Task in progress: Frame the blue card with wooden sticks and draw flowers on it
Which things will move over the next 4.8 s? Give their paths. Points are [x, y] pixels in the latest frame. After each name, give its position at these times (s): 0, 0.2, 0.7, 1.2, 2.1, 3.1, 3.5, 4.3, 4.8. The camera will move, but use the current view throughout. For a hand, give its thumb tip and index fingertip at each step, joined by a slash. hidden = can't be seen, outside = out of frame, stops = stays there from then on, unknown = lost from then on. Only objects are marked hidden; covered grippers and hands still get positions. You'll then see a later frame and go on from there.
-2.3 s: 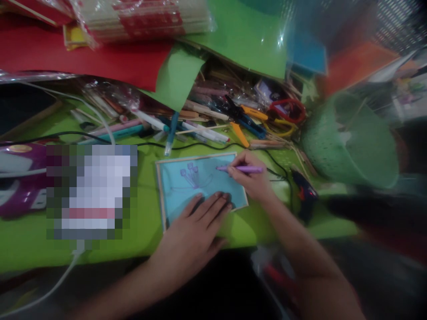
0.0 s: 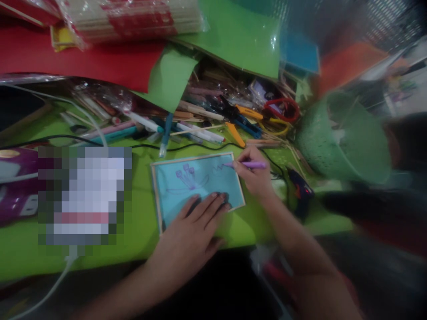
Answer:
purple pen: [246, 164] [247, 165] [249, 168] [248, 170] [249, 168] [253, 171] [248, 176] stops
right hand: [234, 162]/[239, 166] [236, 163]/[240, 166] [235, 167]/[241, 170] [234, 170]/[239, 172] [235, 167]/[241, 169] [240, 171]/[240, 166] [235, 176]/[241, 176] [234, 177]/[238, 179] [234, 180]/[238, 181]

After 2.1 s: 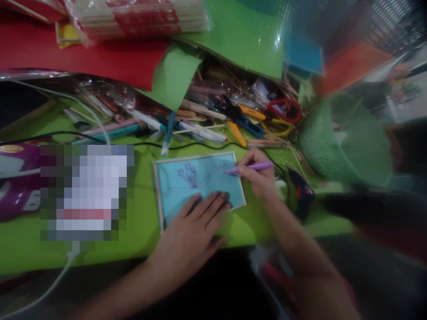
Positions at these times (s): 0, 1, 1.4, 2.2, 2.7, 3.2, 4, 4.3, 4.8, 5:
purple pen: [251, 168] [255, 171] [249, 176] stops
right hand: [237, 167]/[242, 169] [242, 170]/[242, 166] [236, 175]/[242, 176] [235, 176]/[240, 178] [236, 179]/[240, 181] [236, 181]/[241, 183] [237, 173]/[242, 176] stops

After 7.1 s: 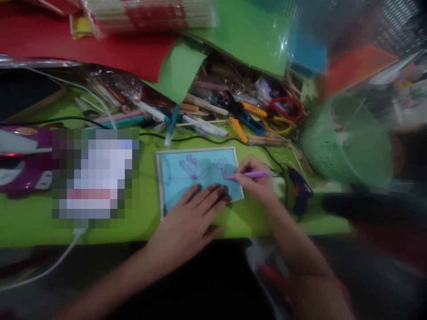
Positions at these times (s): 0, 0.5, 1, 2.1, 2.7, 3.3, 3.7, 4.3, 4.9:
purple pen: [249, 175] [248, 176] [246, 175] [237, 173] [237, 173] [237, 174] [240, 175] [245, 175] [249, 174]
right hand: [235, 176]/[240, 178] [235, 176]/[240, 178] [234, 175]/[240, 177] [223, 172]/[230, 175] [222, 172]/[230, 175] [223, 173]/[231, 176] [226, 175]/[232, 178] [233, 176]/[238, 178] [237, 175]/[241, 177]

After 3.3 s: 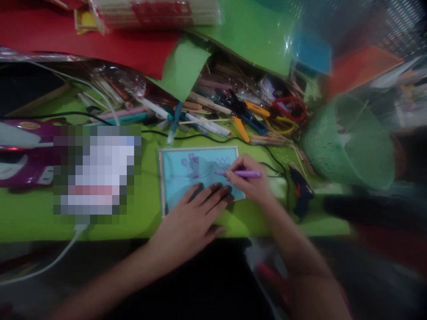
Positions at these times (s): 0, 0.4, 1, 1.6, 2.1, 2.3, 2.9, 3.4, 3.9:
purple pen: [240, 173] [242, 174] [247, 174] [251, 173] [253, 172] [253, 171] [256, 169] [257, 170] [256, 173]
right hand: [225, 172]/[233, 176] [229, 174]/[235, 177] [235, 175]/[240, 177] [239, 174]/[243, 176] [239, 172]/[244, 175] [240, 171]/[245, 174] [245, 167]/[250, 172] [246, 167]/[251, 173] [242, 172]/[249, 176]

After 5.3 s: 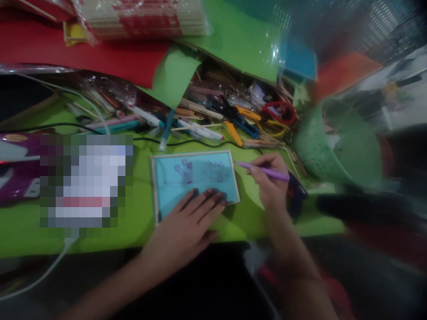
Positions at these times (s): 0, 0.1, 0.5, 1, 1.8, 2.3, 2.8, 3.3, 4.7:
purple pen: [264, 171] [265, 170] [273, 174] [284, 181] [297, 183] [291, 182] [255, 182] [218, 193] [216, 196]
blue card with wooden stick frame: [195, 184] [195, 184] [197, 182] [205, 177] [206, 176] stops
left hand: [217, 226]/[226, 204] [215, 227]/[226, 209] [186, 231]/[198, 226] [195, 226]/[206, 205] [246, 233]/[255, 207] [189, 230]/[200, 215] [182, 228]/[191, 212] [182, 231]/[190, 213] [189, 229]/[197, 211]
right hand: [250, 166]/[254, 166] [251, 166]/[255, 165] [258, 167]/[262, 166] [268, 173]/[271, 173] [282, 175]/[284, 172] [275, 175]/[275, 170] [246, 181]/[244, 175] [205, 193]/[210, 192] [203, 195]/[208, 195]

